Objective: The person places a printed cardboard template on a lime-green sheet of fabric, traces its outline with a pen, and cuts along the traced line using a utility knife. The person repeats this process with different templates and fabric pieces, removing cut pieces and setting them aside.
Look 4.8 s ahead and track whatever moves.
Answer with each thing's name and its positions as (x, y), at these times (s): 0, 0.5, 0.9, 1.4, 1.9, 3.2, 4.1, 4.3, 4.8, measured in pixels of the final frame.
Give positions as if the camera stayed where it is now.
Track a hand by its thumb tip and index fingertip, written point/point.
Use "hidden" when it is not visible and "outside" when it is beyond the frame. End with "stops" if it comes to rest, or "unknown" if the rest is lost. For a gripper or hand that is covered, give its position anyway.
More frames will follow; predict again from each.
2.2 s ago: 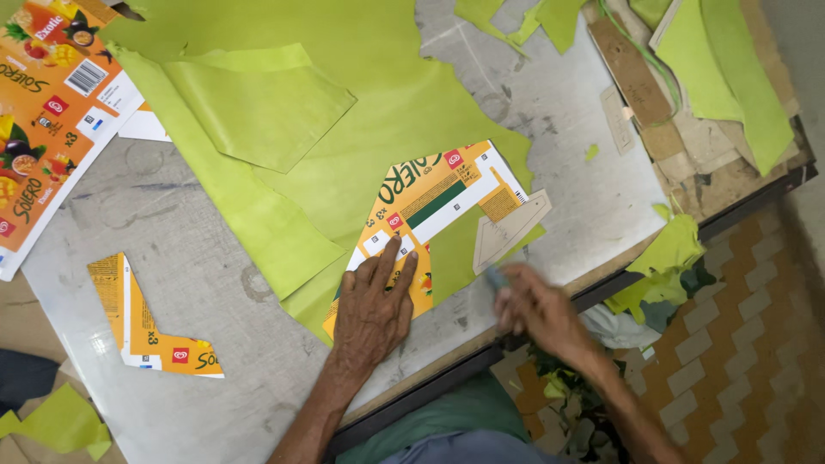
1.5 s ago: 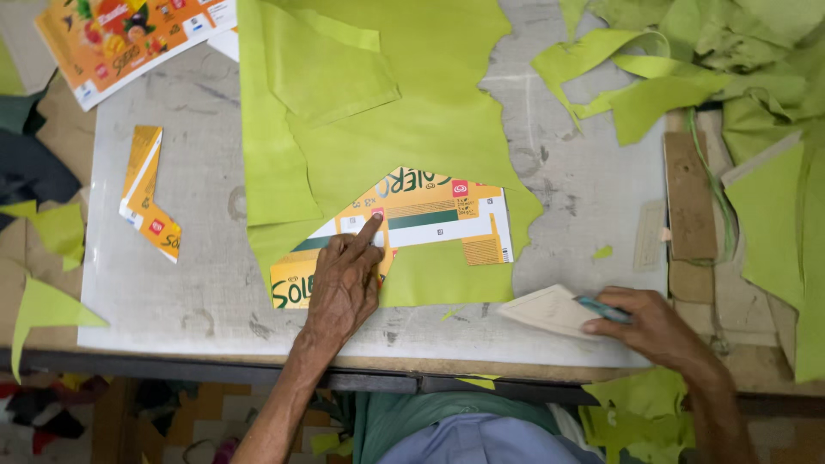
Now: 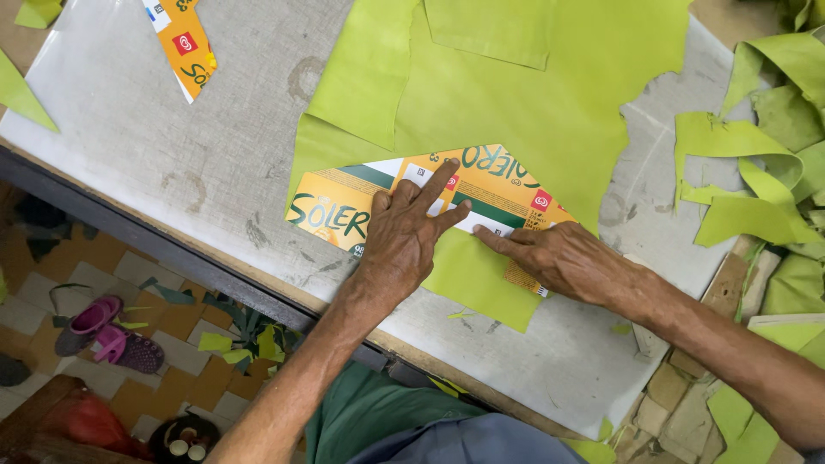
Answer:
large printed Solero cardboard template: (432, 206) (435, 203) (436, 205) (435, 208) (432, 209) (458, 212) outside (198, 23) (198, 23)
blue utility knife: hidden hidden (517, 334) hidden hidden (629, 307) (631, 333) stops
arch-shaped lime-green piece: (490, 28) (490, 28) (490, 28) (490, 28) (490, 28) (490, 28) outside outside (488, 201)
left hand: (432, 230)/(460, 206) (432, 230)/(464, 206) (432, 234)/(464, 206) (500, 230)/(474, 200) (514, 249)/(491, 188) (405, 206)/(407, 170) (184, 91)/(120, 10) (376, 130)/(348, 6) (418, 141)/(431, 123)
right hand: (528, 263)/(482, 226) (574, 274)/(523, 233) (512, 294)/(520, 252) (507, 325)/(513, 278) (561, 319)/(519, 276) (623, 326)/(646, 320) (548, 15)/(573, 21) (530, 52)/outside (624, 209)/(633, 211)

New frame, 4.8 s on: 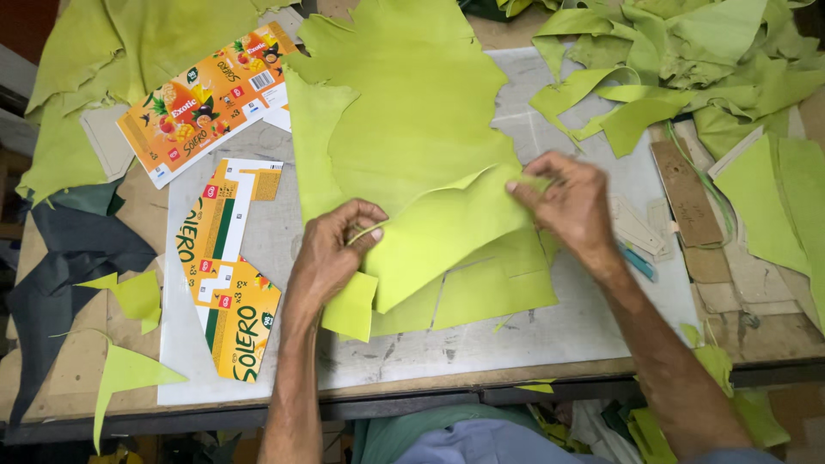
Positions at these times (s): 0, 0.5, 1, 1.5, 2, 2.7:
arch-shaped lime-green piece: (438, 238) (447, 274) (470, 300) (419, 232) (421, 257) (426, 282)
second arch-shaped lime-green piece: (404, 263) (404, 263) (404, 263) (404, 263) (410, 277) (419, 298)
left hand: (378, 238)/(379, 225) (362, 313)/(363, 290) (497, 247)/(490, 217) (326, 271)/(309, 257) (354, 315)/(348, 303) (372, 316)/(335, 277)
right hand: (517, 186)/(525, 183) (495, 222)/(513, 215) (494, 286)/(520, 162) (497, 229)/(496, 214) (492, 238)/(499, 205) (492, 260)/(480, 256)

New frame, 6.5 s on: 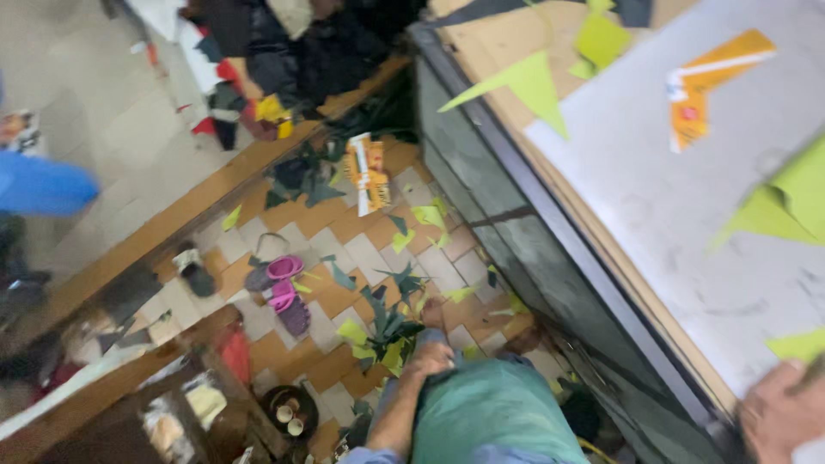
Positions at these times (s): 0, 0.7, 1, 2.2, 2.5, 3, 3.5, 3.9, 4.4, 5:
small tapered lime-green piece: (799, 345) (799, 345) (784, 392) (726, 345) (708, 315) (674, 317) stops
left hand: (455, 359)/(456, 356) outside outside (805, 376)/(820, 363) (790, 327)/(813, 314) (788, 350)/(820, 347) (781, 351)/(801, 347) outside outside outside

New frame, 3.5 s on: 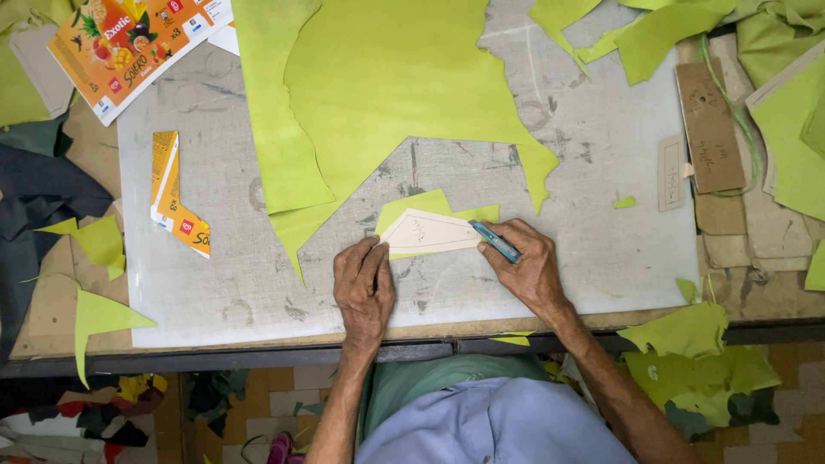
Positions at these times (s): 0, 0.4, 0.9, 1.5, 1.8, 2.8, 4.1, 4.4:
blue utility knife: (495, 241) (477, 195) (386, 182) (434, 138) (451, 159) (500, 220) (417, 298) (360, 300)
small beige card template: (429, 233) (402, 229) (401, 225) (400, 219) (384, 220) (404, 226) (429, 248) (431, 251)
left hand: (384, 258)/(386, 245) (448, 274)/(421, 242) (445, 277)/(413, 241) (447, 271)/(416, 234) (452, 274)/(417, 234) (463, 281)/(437, 234) (417, 236)/(426, 237) (421, 240)/(442, 240)
right hand: (482, 244)/(484, 224) (478, 214)/(476, 184) (384, 222)/(355, 223) (412, 186)/(394, 186) (420, 194)/(399, 190) (506, 241)/(506, 225) (428, 311)/(430, 284) (369, 301)/(378, 268)

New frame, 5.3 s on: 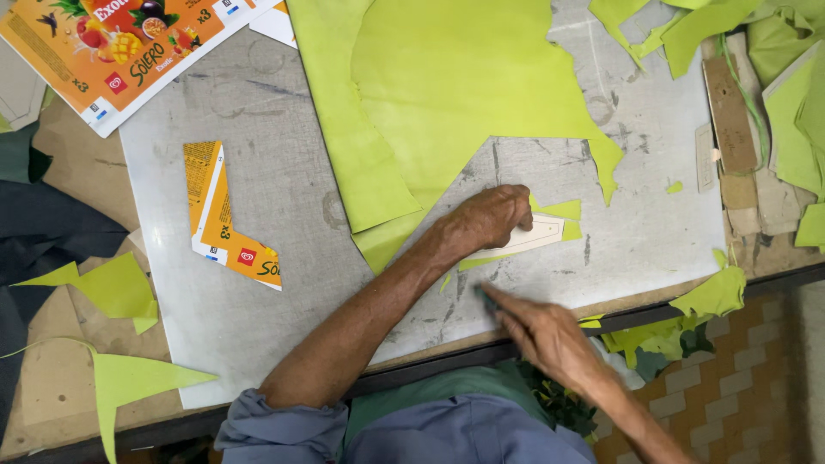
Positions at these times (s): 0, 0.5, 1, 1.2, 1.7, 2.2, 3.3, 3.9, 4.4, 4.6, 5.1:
blue utility knife: (487, 300) (536, 281) (580, 263) (597, 256) (635, 228) (670, 201) (651, 117) (692, 188) (706, 180) stops
small beige card template: (526, 235) (532, 231) (525, 234) (526, 228) (575, 247) hidden (685, 118) stops
small tapered lime-green piece: (535, 229) hidden hidden hidden (573, 247) (676, 139) (686, 84) stops
small L-shaped orange cardboard template: (217, 226) (217, 226) (217, 226) (217, 226) (217, 226) (217, 226) (217, 226) (217, 226) (217, 226) (217, 226) (185, 197)
notched lime-green scrap strip: (559, 211) (559, 211) (559, 211) (559, 211) (559, 211) (559, 211) (559, 211) (558, 205) (533, 293) (508, 386) hidden
jagged lime-green scrap: hidden hidden hidden hidden hidden hidden (595, 156) (526, 294) (524, 331) hidden hidden
left hand: (502, 228)/(523, 231) (497, 232)/(514, 223) (505, 225)/(512, 230) (504, 227)/(512, 222) (538, 248)/(567, 232) (674, 104)/(707, 82) (587, 161)/(564, 112) (524, 222)/(515, 213) (507, 290)/(512, 284) (450, 269)/(448, 267) (300, 249)/(293, 227)
right hand: (503, 317)/(483, 282) (509, 282)/(470, 257) (604, 265)/(569, 240) (618, 266)/(596, 239) (618, 261)/(601, 242) (688, 183)/(676, 187) (627, 123)/(610, 115) (716, 184)/(729, 167) (625, 217)/(623, 207) (552, 300)/(538, 288) (472, 366)/(462, 358)

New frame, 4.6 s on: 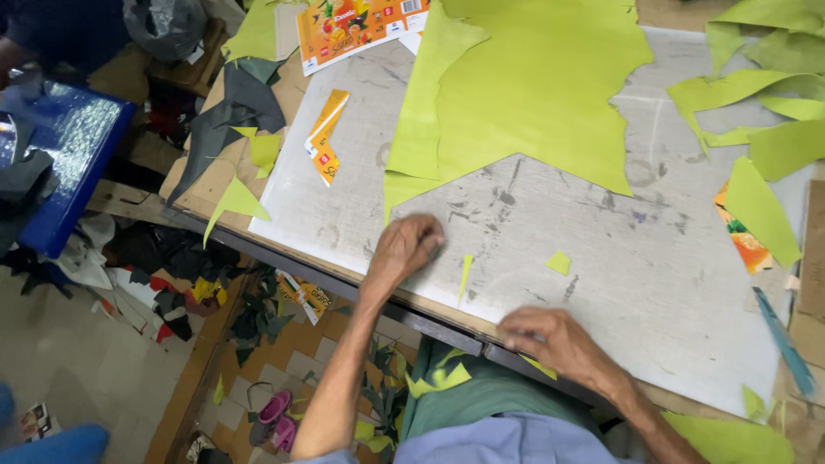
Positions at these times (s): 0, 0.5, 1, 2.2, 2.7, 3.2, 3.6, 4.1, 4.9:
large lime-green sheet: (516, 84) (516, 84) (510, 69) (491, 177) (487, 174) (489, 171) (504, 175) (593, 123) (486, 170)
small L-shaped orange cardboard template: (324, 138) (326, 131) (295, 148) stops
left hand: (445, 252)/(445, 251) (356, 179)/(360, 164) (367, 163)/(366, 130) (363, 227)/(359, 225) (361, 228)/(356, 227) (354, 125)/(333, 104) (450, 100)/(435, 69) (447, 172)/(436, 129) (407, 239)/(389, 209)
right hand: (522, 332)/(512, 313) (425, 343)/(422, 333) (608, 191)/(623, 179) (585, 295)/(584, 275) (581, 349)/(567, 328) (580, 299)/(608, 286) (570, 248)/(590, 240) (758, 67)/(791, 12) (599, 261)/(619, 274)

